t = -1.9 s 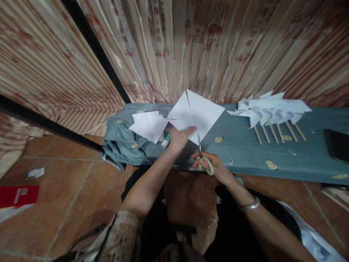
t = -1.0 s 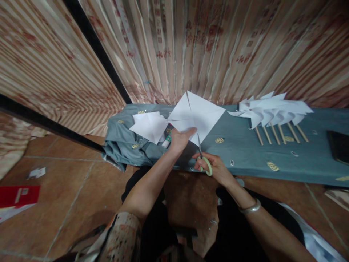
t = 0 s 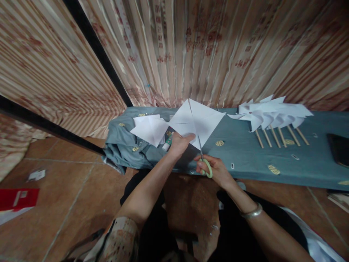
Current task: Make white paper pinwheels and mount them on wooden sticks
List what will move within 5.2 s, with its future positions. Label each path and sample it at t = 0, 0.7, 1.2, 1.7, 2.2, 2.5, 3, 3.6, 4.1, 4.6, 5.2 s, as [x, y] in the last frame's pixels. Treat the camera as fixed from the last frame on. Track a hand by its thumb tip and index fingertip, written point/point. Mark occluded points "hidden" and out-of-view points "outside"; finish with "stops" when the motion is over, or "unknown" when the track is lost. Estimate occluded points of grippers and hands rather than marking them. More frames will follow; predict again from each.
white paper square with diagonal slits: [196, 124] [196, 126] [198, 126] [200, 128] [201, 129] [201, 129] [201, 129] [201, 129] [200, 129] [203, 131] [207, 137]
scissors with light green handles: [203, 159] [204, 158] [205, 158] [206, 157] [208, 158] [208, 158] [207, 158] [208, 158] [208, 158] [239, 156] [243, 148]
left hand: [195, 135]/[193, 133] [198, 137]/[194, 133] [199, 139]/[195, 134] [201, 140]/[196, 134] [202, 142]/[197, 135] [202, 142]/[197, 135] [202, 142]/[197, 135] [202, 142]/[197, 135] [201, 140]/[196, 134] [206, 141]/[201, 135] [212, 147]/[207, 143]
right hand: [196, 162]/[195, 162] [196, 162]/[195, 161] [196, 162]/[196, 161] [198, 160]/[198, 161] [200, 159]/[200, 162] [200, 159]/[201, 163] [199, 158]/[202, 165] [200, 158]/[203, 166] [201, 161]/[201, 165] [234, 159]/[240, 155] [244, 153]/[250, 151]

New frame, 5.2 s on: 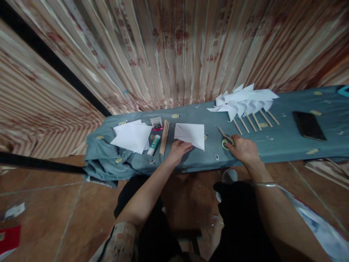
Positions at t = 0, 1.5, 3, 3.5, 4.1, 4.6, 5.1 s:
scissors with light green handles: [226, 139] [233, 141] stops
green and white glue stick: [154, 145] [156, 144] [202, 129] [203, 129] [207, 127] [200, 124] [196, 125]
left hand: [194, 144]/[190, 141] [154, 149]/[154, 141] [182, 145]/[190, 141] [186, 147]/[189, 145] [187, 146]/[190, 143] [192, 147]/[192, 140] [192, 148]/[193, 139]
right hand: [226, 144]/[231, 141] [208, 136]/[209, 132] [204, 127]/[203, 131] [202, 131]/[197, 128] [201, 123]/[201, 127] [194, 124]/[195, 126] [193, 122]/[194, 126]

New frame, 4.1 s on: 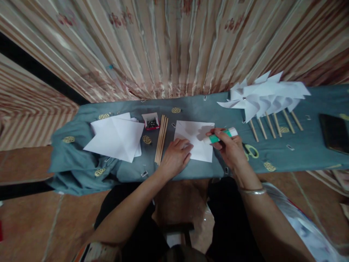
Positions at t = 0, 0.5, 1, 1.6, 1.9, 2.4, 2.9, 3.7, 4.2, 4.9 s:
green and white glue stick: [222, 135] [211, 129] [206, 129] [210, 130] [209, 131] [207, 133] [210, 128] [202, 130] [200, 130] [198, 134]
left hand: [190, 154]/[193, 149] [195, 154]/[196, 145] [196, 155]/[197, 144] [196, 154]/[198, 144] [196, 154]/[198, 143] [197, 154]/[198, 143] [196, 153]/[197, 143] [195, 156]/[194, 147] stops
right hand: [213, 130]/[212, 133] [202, 128]/[202, 129] [201, 124]/[201, 129] [208, 125]/[206, 127] [210, 129]/[209, 127] [207, 131]/[207, 128] [207, 125]/[206, 126] [196, 130]/[198, 132] [192, 132]/[195, 134] [189, 138]/[193, 138]

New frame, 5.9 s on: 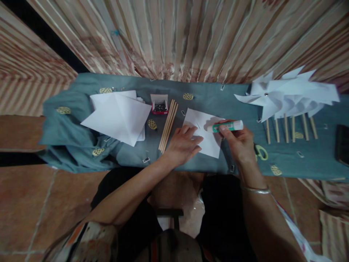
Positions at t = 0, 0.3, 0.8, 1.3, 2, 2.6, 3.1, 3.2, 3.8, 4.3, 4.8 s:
green and white glue stick: [226, 127] [219, 126] [217, 125] [219, 126] [219, 128] [212, 131] [230, 126] [227, 127] [216, 125] [214, 124] [212, 129]
right hand: [217, 127]/[218, 125] [210, 127]/[211, 125] [207, 127]/[208, 125] [210, 128]/[210, 126] [209, 130]/[210, 131] [201, 133]/[205, 132] [224, 123]/[222, 124] [220, 124]/[219, 125] [208, 124]/[209, 126] [203, 126]/[205, 129] [202, 134]/[203, 130]

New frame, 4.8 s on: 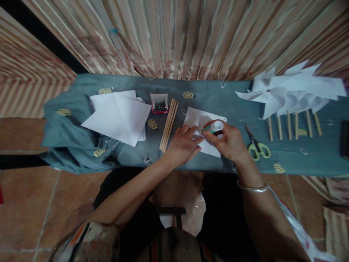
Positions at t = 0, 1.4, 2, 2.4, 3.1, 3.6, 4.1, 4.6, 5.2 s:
green and white glue stick: [214, 128] [220, 122] [222, 124] [225, 126] [233, 126] [208, 138] [204, 140] [200, 144] [154, 129]
left hand: [199, 149]/[203, 139] [199, 149]/[201, 141] [199, 149]/[201, 141] [199, 149]/[201, 141] [190, 140]/[198, 126] [191, 148]/[194, 128] [190, 148]/[194, 128] [188, 150]/[196, 136] [151, 140]/[152, 130]
right hand: [203, 132]/[204, 129] [210, 122]/[211, 123] [214, 123]/[215, 125] [222, 122]/[220, 124] [236, 120]/[229, 121] [214, 137]/[213, 135] [210, 138]/[208, 136] [205, 144]/[201, 141] [198, 150]/[194, 139]

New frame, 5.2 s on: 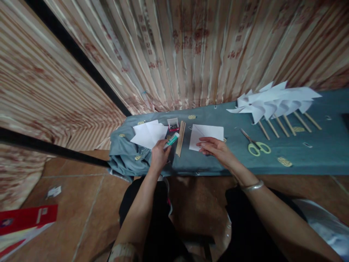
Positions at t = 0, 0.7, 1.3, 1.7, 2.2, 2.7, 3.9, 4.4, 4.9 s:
left hand: [170, 147]/[171, 141] [185, 153]/[186, 149] [208, 154]/[208, 149] [209, 150]/[208, 150] [208, 151]/[208, 153] [207, 151]/[210, 149] stops
right hand: [200, 144]/[199, 141] [213, 145]/[211, 142] [224, 149]/[214, 145] [226, 149]/[217, 144] [219, 147]/[217, 145] [212, 141]/[212, 141] [209, 140]/[210, 141] stops

